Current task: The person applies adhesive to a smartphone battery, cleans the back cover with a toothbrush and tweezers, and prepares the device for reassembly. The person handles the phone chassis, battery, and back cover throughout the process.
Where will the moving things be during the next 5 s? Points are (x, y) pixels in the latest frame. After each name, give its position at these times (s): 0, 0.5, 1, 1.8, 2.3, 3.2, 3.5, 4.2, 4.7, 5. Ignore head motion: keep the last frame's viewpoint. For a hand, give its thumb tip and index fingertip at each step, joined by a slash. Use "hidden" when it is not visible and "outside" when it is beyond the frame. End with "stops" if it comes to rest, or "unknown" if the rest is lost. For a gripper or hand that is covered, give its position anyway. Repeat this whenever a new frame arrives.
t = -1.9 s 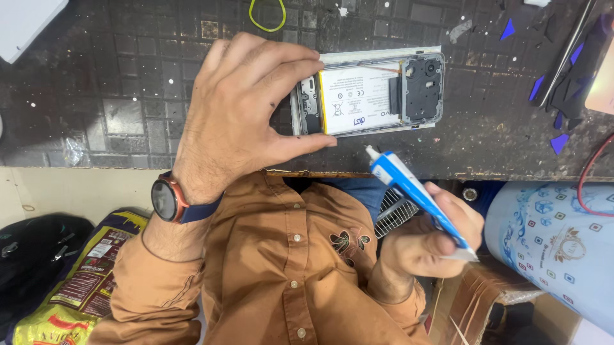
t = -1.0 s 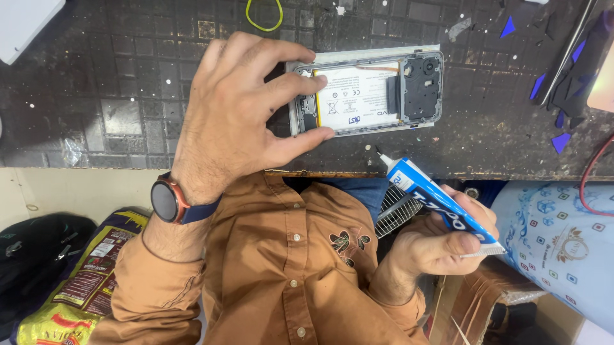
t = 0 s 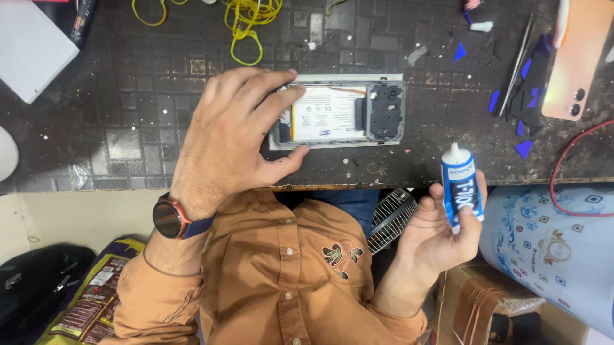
blue and white T-7000 glue tube: (462, 190) (425, 196) (325, 223) (314, 182) (336, 188) (341, 188) (344, 186) (344, 184) (333, 171) (321, 178)
small white glue cap: (482, 27) (482, 27) (482, 27) (517, 16) (405, 184) (388, 178) (390, 178) (362, 181) (341, 170) (295, 151)
left hand: (303, 147)/(299, 89) (304, 151)/(300, 93) (323, 215)/(336, 194) (318, 190)/(342, 176) (355, 198)/(366, 178) (362, 200)/(369, 171) (362, 199)/(370, 170) (362, 195)/(366, 171) (341, 181)/(349, 152) (289, 177)/(328, 165)
right hand: (472, 209)/(478, 171) (448, 218)/(439, 173) (359, 242)/(337, 199) (524, 32)/(527, 14) (418, 192)/(420, 170) (402, 181)/(398, 162) (402, 181)/(398, 162) (366, 180)/(376, 174) (352, 163)/(354, 148) (324, 195)/(356, 159)

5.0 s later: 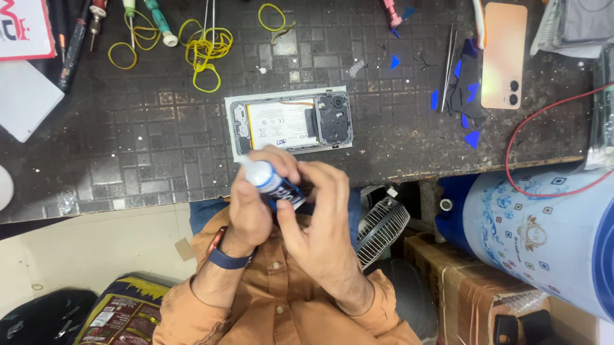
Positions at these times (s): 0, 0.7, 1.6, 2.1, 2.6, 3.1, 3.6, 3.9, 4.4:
blue and white T-7000 glue tube: (275, 185) (426, 51) (426, 25) stops
small white glue cap: (245, 161) (438, 3) outside stops
left hand: (243, 185)/(286, 175) (282, 146)/(250, 94) (285, 153)/(250, 92) (283, 164)/(232, 85) (279, 162)/(235, 88) (280, 162)/(240, 91) (280, 162)/(243, 94) stops
right hand: (284, 202)/(306, 164) (421, 77)/(458, 51) (317, 106)/(324, 79) (291, 111)/(271, 100) (285, 102)/(289, 91) (280, 97)/(289, 92) (286, 96)/(291, 90) (286, 96)/(291, 90) (288, 97)/(292, 85)

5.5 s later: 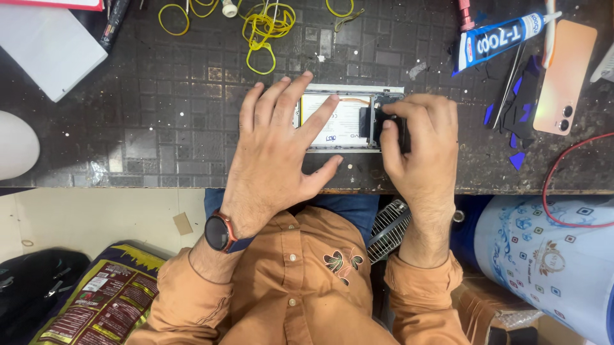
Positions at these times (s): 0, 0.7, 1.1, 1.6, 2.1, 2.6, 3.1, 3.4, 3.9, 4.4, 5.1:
left hand: (336, 160)/(335, 94) (338, 155)/(338, 94) (338, 156)/(341, 100) (339, 156)/(343, 101) (338, 151)/(344, 104) (334, 152)/(333, 114) (332, 153)/(329, 118) (332, 152)/(329, 118) (334, 157)/(336, 95) (336, 153)/(337, 95) (335, 153)/(341, 96)
right hand: (390, 122)/(392, 108) (394, 130)/(380, 102) (393, 129)/(381, 102) (388, 133)/(380, 101) (375, 136)/(362, 103) (340, 107)/(349, 82) (341, 93)/(348, 85) (342, 90)/(350, 85) (350, 143)/(339, 106) (358, 138)/(355, 104) (373, 131)/(385, 101)

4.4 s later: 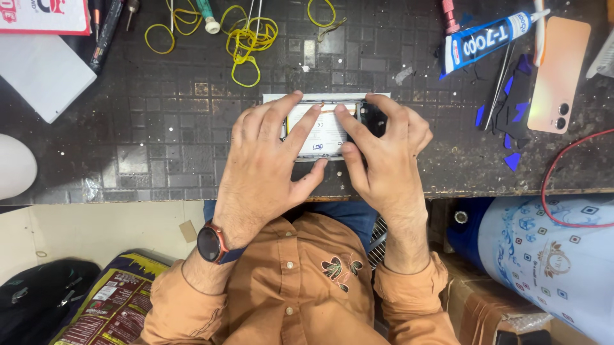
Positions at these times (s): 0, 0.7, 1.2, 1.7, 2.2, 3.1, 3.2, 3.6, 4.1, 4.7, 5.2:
peach-gold phone back cover with grey inside: (558, 75) (558, 75) (558, 75) (558, 75) (558, 75) (558, 75) (558, 75) (558, 75) (558, 75) (590, 85) (373, 133)
left hand: (321, 162)/(317, 106) (320, 162)/(321, 107) (321, 160)/(315, 106) (320, 161)/(316, 107) (315, 165)/(290, 92) (316, 165)/(290, 100) (315, 166)/(289, 101) (315, 164)/(289, 98) (312, 163)/(286, 98) (314, 163)/(284, 95) (322, 176)/(273, 87)
right hand: (343, 146)/(337, 113) (357, 139)/(366, 109) (360, 136)/(364, 109) (362, 138)/(377, 107) (366, 142)/(378, 105) (390, 140)/(382, 119) (390, 139)/(383, 120) (386, 136)/(387, 118) (528, 129)/(570, 123) (592, 141)/(596, 144) (422, 178)/(430, 185)

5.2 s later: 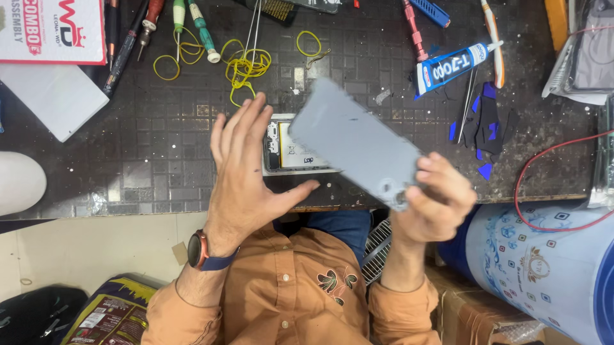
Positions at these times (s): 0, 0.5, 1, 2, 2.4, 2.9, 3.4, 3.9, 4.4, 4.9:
open phone chassis with white battery: (299, 151) (299, 151) (299, 151) (299, 151) (299, 151) (299, 151) (328, 150) (328, 148) (334, 145) (337, 146)
peach-gold phone back cover with grey inside: (357, 144) (317, 156) (323, 161) (462, 102) (437, 90) (380, 76) stops
left hand: (313, 186)/(267, 106) (280, 165)/(262, 141) (275, 155)/(265, 146) (318, 175)/(304, 125) (316, 176)/(312, 129) (317, 179)/(303, 128) (308, 179)/(300, 117) (306, 181)/(298, 115) (315, 178)/(309, 116) (315, 178)/(314, 121)
right hand: (403, 184)/(411, 190) (374, 167)/(377, 177) (379, 159)/(385, 162) (451, 153)/(461, 144) (438, 151)/(445, 146) (411, 152)/(426, 127) (399, 154)/(403, 141) (399, 154)/(400, 145) (394, 153)/(400, 137) (383, 148)/(387, 143)

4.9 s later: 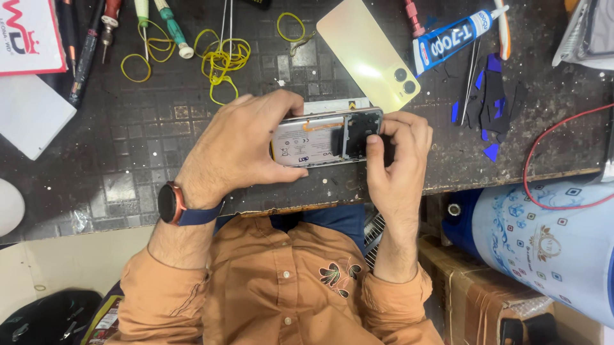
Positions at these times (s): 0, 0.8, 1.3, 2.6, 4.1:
open phone chassis with white battery: (319, 140) (307, 130) (307, 127) (308, 131) (296, 118)
peach-gold phone back cover with grey inside: (368, 55) (368, 55) (368, 55) (382, 60) (180, 72)
left hand: (302, 173)/(295, 113) (301, 167)/(294, 99) (297, 169)/(292, 95) (293, 168)/(292, 97) (109, 39)/outside
right hand: (374, 136)/(378, 130) (367, 139)/(373, 118) (365, 140)/(373, 113) (414, 98)/(433, 98) (449, 67)/(464, 27)

